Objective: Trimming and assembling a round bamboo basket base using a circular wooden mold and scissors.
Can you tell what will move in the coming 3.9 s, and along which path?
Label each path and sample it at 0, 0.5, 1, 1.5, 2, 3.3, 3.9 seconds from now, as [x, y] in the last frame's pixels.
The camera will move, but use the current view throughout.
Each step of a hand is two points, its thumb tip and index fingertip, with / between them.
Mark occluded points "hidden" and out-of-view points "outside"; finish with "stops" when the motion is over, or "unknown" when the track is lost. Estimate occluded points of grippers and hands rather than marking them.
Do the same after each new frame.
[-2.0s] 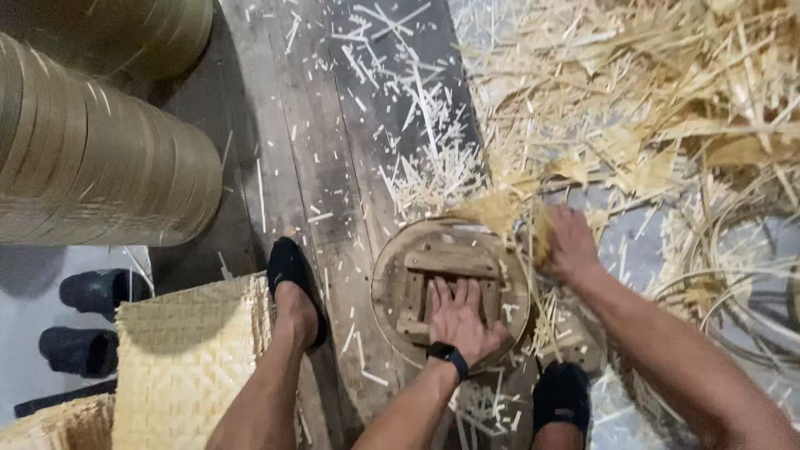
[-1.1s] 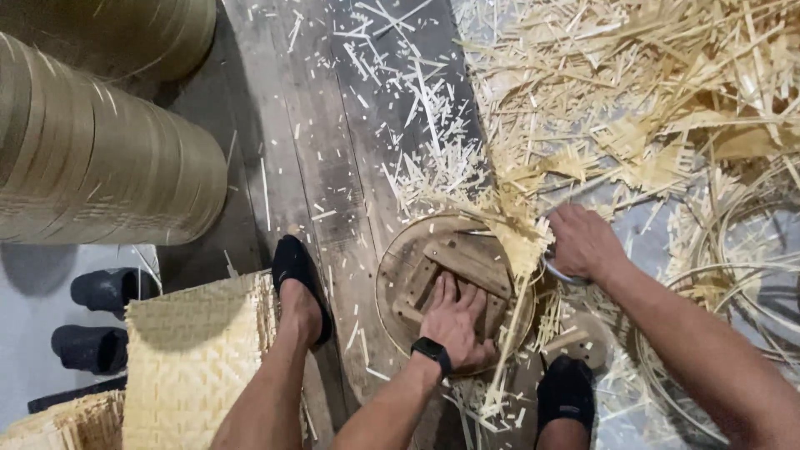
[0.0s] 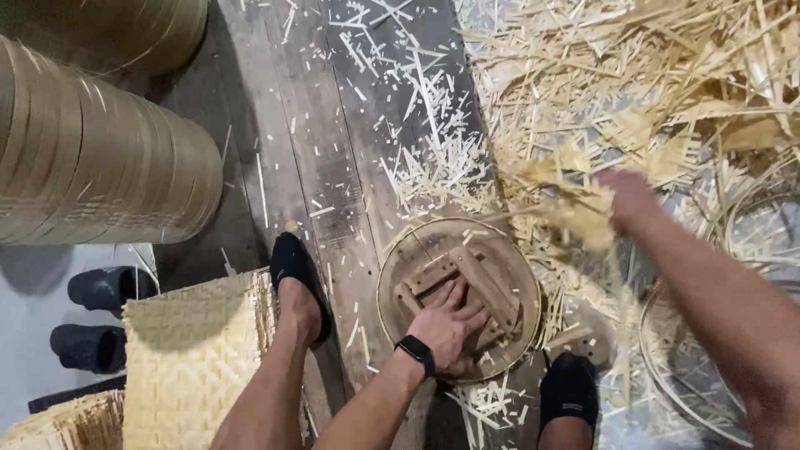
round wooden mold: [459, 299] [468, 303] [443, 303] [432, 312] [435, 297] [498, 366] [448, 325]
large metal scissors: [584, 229] [627, 217] stops
round woven bamboo basket: [459, 301] [468, 307] [448, 306] [437, 310] [440, 294] [330, 92] outside
left hand: [467, 365]/[485, 308] [469, 197]/[451, 208] [475, 230]/[461, 229] [383, 266]/[377, 265] [413, 337]/[416, 337] [366, 214]/[367, 210] [288, 350]/[258, 344]
right hand: [600, 200]/[595, 195] [546, 268]/[552, 258] [514, 271]/[520, 270] [518, 317]/[524, 319] [522, 317]/[525, 320] [672, 291]/[627, 271] [592, 283]/[562, 271]

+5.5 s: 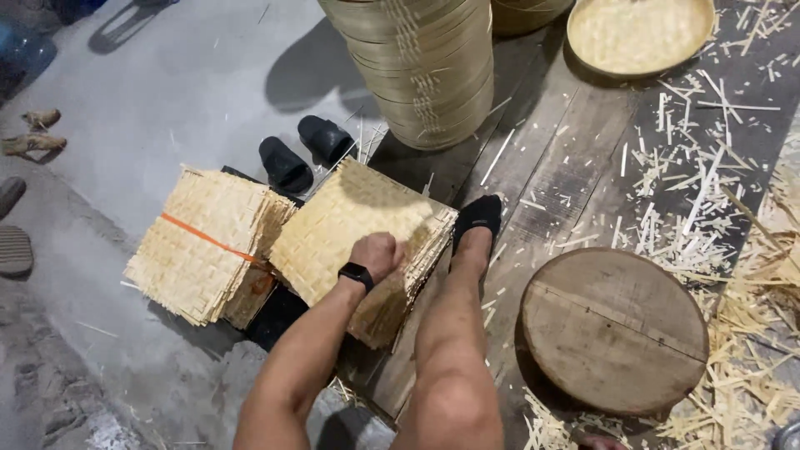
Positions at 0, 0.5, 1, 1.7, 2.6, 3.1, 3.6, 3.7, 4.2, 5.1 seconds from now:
woven bamboo sheet: [356, 240] [616, 277] [609, 362] [683, 387] [629, 339] [621, 342] stops
left hand: [400, 246]/[386, 255] [571, 335]/[577, 322] [532, 305]/[504, 291] [631, 425]/[635, 423] [599, 416]/[614, 346] [587, 407]/[606, 340] [581, 404]/[601, 339] [585, 404]/[600, 337] [581, 402]/[598, 337] [661, 288]/[676, 303]

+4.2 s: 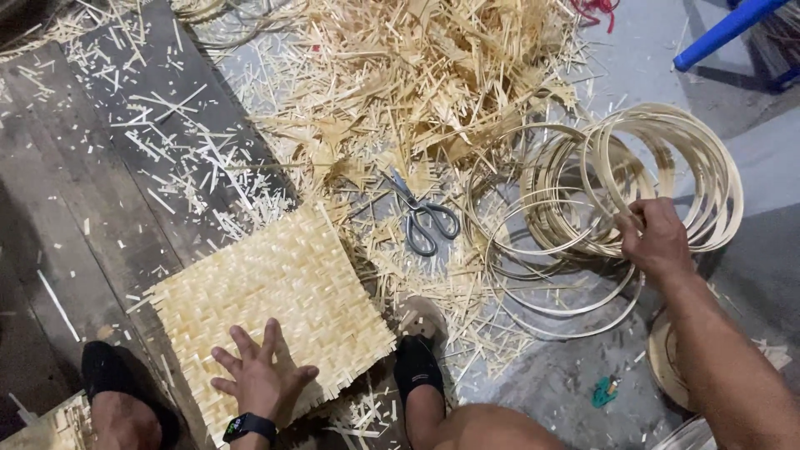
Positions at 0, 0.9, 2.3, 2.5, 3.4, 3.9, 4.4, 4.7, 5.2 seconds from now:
woven bamboo sheet: [269, 315] [269, 315] [269, 315] [269, 315] [269, 315] [269, 315] [279, 288] [283, 332] [292, 333]
bamboo hoop: [659, 175] [336, 233] [281, 316] [280, 321] [287, 316] [290, 317] [289, 298] [290, 333] [296, 340]
left hand: [317, 372]/[273, 325] [212, 286]/[243, 271] [190, 361]/[178, 352] [202, 370]/[184, 356] [213, 369]/[203, 368] [209, 368]/[201, 365] [233, 252]/[238, 253] [242, 263]/[244, 266] [246, 270]/[250, 287]
right hand: [621, 220]/[632, 208] [420, 318]/[394, 313] [337, 263]/[333, 247] [335, 271]/[333, 254] [339, 266]/[344, 255] [332, 281]/[335, 261] [302, 398]/[270, 369] [256, 270]/[248, 255] [291, 253]/[305, 250]

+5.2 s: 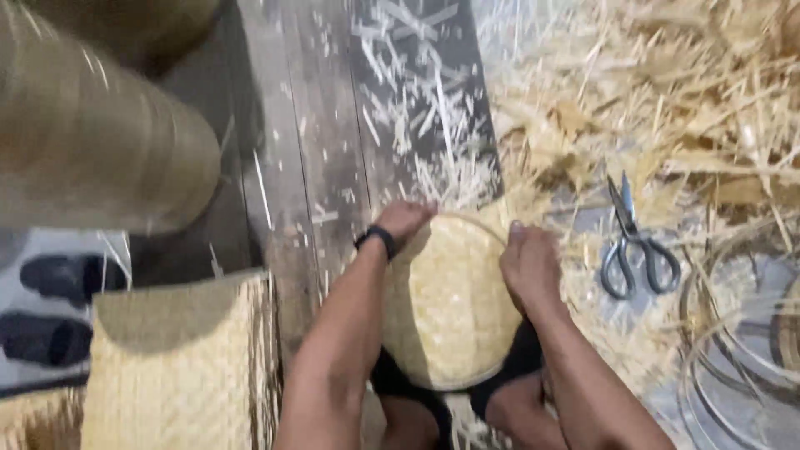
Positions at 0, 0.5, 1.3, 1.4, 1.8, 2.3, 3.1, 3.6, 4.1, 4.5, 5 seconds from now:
round wooden mold: hidden hidden hidden hidden hidden hidden [470, 271] [485, 289] [484, 299] [466, 285] [467, 290]
large metal scissors: [631, 238] [631, 238] [631, 238] [631, 238] [631, 238] [631, 238] [631, 238] [631, 238] [631, 238] [640, 238] [632, 295]
woven bamboo sheet: [450, 297] [444, 303] [444, 298] [444, 300] [438, 293] [438, 278] [472, 310] [485, 294] [484, 302] [466, 288] [468, 293]
bamboo hoop: [448, 300] [443, 304] [452, 295] [454, 297] [439, 295] [438, 281] [471, 284] [483, 291] [482, 301] [464, 287] [466, 291]
left hand: [433, 207]/[426, 221] [429, 211]/[428, 221] [368, 242]/[373, 257] [367, 241]/[375, 264] [342, 247]/[343, 252] [324, 284]/[318, 284] [338, 247]/[378, 250] [495, 306]/[476, 290] [523, 354]/[485, 328] [507, 341]/[468, 320] [497, 262]/[432, 246]
right hand: [496, 226]/[508, 226] [487, 216]/[498, 217] [368, 236]/[413, 237] [368, 239]/[416, 242] [438, 220]/[443, 205] [696, 405]/[707, 393] [599, 247]/[566, 246] [660, 307]/[623, 335] [706, 266]/[701, 259] [630, 268]/[649, 253] [610, 325]/[620, 324]

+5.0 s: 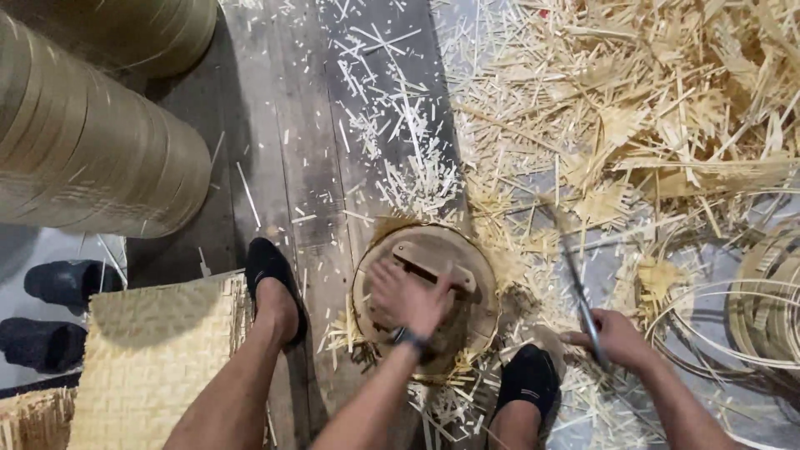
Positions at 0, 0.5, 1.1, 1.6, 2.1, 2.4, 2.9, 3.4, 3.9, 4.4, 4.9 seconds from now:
large metal scissors: [580, 297] [520, 272] [529, 262] [520, 261] [511, 251] [527, 258] [519, 259] [502, 261] [504, 270] [505, 263] [508, 264]
left hand: [450, 270]/[392, 259] [483, 301]/[441, 254] [478, 323]/[461, 261] [462, 347]/[476, 284] [493, 300]/[447, 263] [481, 325]/[451, 273] [470, 358]/[463, 296] [479, 295]/[415, 263] [479, 319]/[432, 263] [458, 357]/[449, 285] [451, 341]/[425, 286]
right hand: [567, 330]/[580, 330] [532, 296]/[547, 281] [530, 277]/[547, 262] [534, 278]/[552, 261] [540, 261]/[545, 250] [543, 270]/[551, 269] [520, 276]/[547, 259] [510, 274]/[532, 269] [504, 265]/[519, 257] [523, 269]/[535, 264] [522, 273]/[529, 265]

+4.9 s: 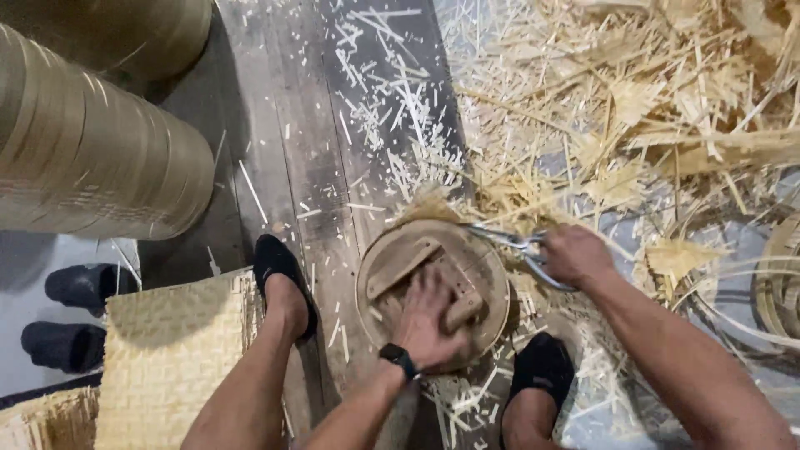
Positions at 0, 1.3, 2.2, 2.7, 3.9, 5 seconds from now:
round wooden mold: [432, 294] [437, 294] [443, 310] [439, 307] [437, 269] [446, 272]
large metal scissors: [520, 244] [527, 242] [585, 232] stops
woven bamboo sheet: [432, 295] [437, 296] [443, 311] [439, 308] [437, 271] [422, 254]
bamboo hoop: [432, 295] [437, 296] [443, 311] [439, 308] [437, 271] [431, 259]
left hand: [462, 323]/[435, 270] [453, 353]/[455, 289] [462, 229]/[457, 228] [457, 225]/[450, 228] [401, 325]/[400, 327] [396, 304]/[382, 274]
right hand: [534, 253]/[541, 244] [542, 254]/[549, 241] [523, 285]/[531, 276] [504, 294]/[510, 298] [503, 298]/[506, 298] [471, 267]/[446, 249]

